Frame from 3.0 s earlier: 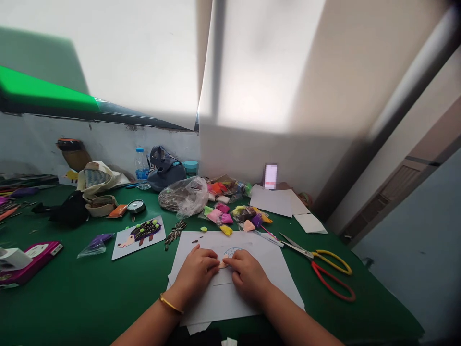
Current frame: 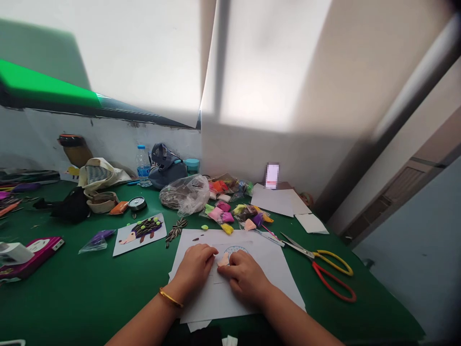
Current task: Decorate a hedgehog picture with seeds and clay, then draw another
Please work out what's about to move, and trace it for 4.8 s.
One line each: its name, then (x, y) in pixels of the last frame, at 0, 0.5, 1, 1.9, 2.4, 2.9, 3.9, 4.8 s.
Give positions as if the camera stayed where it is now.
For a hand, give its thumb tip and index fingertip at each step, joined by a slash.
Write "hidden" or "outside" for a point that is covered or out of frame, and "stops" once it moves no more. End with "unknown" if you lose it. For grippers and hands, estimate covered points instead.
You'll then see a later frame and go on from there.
left hand: (212, 257)/(218, 256) (212, 258)/(218, 258) (209, 260)/(216, 260) (208, 271)/(216, 270) stops
right hand: (233, 276)/(219, 271) (233, 279)/(216, 269) (237, 270)/(223, 258) (236, 270)/(223, 258) (236, 271)/(223, 258) (236, 271)/(222, 259) (232, 275)/(218, 259) (230, 273)/(217, 258)

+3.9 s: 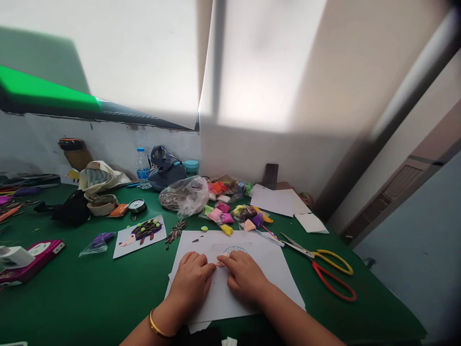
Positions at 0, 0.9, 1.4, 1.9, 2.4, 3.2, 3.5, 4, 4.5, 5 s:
left hand: (208, 270)/(214, 273) (207, 271)/(214, 271) (206, 271)/(214, 271) (206, 270)/(214, 271) (206, 271)/(216, 267) (205, 272)/(219, 264) (203, 269)/(216, 258) (214, 238)/(214, 241) (210, 241)/(212, 232) (210, 252)/(212, 255)
right hand: (232, 276)/(217, 260) (230, 274)/(217, 259) (231, 273)/(218, 261) (230, 275)/(216, 265) (232, 271)/(220, 257) (232, 271)/(219, 259) (236, 265)/(224, 253) (240, 261)/(229, 247) stops

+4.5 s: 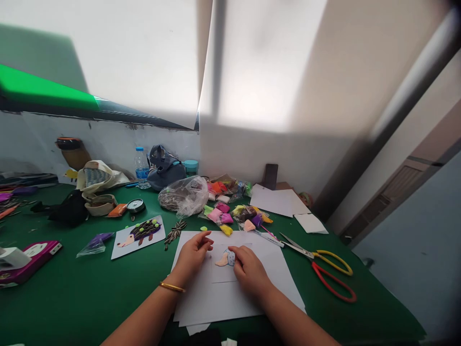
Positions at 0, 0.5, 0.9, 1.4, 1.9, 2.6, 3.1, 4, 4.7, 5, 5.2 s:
small bag of peach clay: (249, 226) (249, 226) (249, 226) (246, 226) (225, 247) (234, 240) (250, 231) stops
left hand: (210, 242)/(212, 232) (210, 253)/(211, 255) (207, 246)/(211, 247) (212, 246)/(213, 248) (217, 248)/(216, 250) (218, 249)/(224, 242) (221, 274)/(224, 241) (219, 275)/(223, 241) (211, 275)/(226, 253) stops
right hand: (238, 261)/(227, 249) (238, 261)/(227, 249) (240, 258)/(230, 246) (248, 226)/(244, 226) (232, 247)/(227, 250) (240, 239)/(235, 241) (239, 261)/(226, 255) (229, 275)/(216, 269) (236, 270)/(222, 259) stops

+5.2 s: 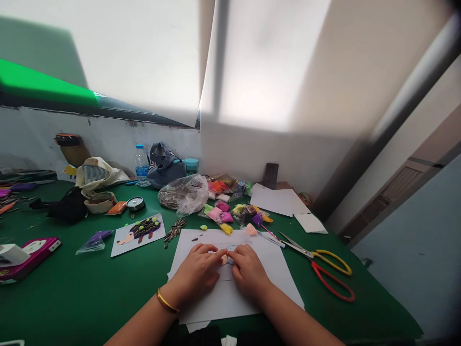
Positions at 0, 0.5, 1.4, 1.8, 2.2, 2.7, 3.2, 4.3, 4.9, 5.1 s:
left hand: (210, 274)/(229, 253) (211, 275)/(230, 253) (215, 275)/(224, 243) (214, 275)/(224, 243) (214, 275)/(223, 243) (214, 275)/(224, 243) (216, 274)/(223, 243) (220, 264)/(224, 242) (224, 259)/(228, 240) (223, 261)/(227, 246)
right hand: (237, 265)/(225, 259) (237, 265)/(226, 259) (235, 266)/(224, 253) (235, 267)/(223, 254) (235, 268)/(223, 260) (234, 271)/(218, 263) (232, 276)/(217, 266) (241, 260)/(229, 245) stops

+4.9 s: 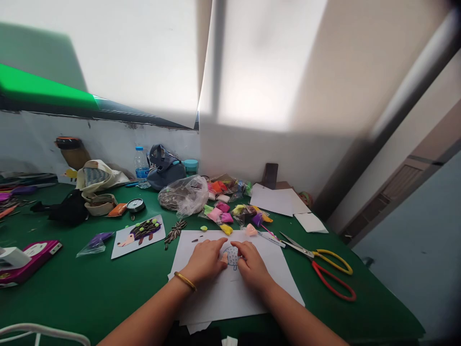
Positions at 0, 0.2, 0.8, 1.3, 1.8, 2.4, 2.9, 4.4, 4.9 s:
left hand: (224, 260)/(228, 241) (223, 262)/(227, 247) (225, 271)/(228, 262) (226, 270)/(228, 260) (227, 269)/(228, 256) (225, 266)/(227, 251) (225, 266)/(226, 250) (224, 273)/(225, 249) (223, 272)/(225, 248)
right hand: (243, 260)/(230, 245) (244, 260)/(231, 245) (243, 260)/(231, 247) (243, 260)/(231, 247) (243, 260)/(231, 247) (242, 260)/(230, 247) (242, 260)/(230, 247) (237, 269)/(222, 266) (236, 271)/(220, 263)

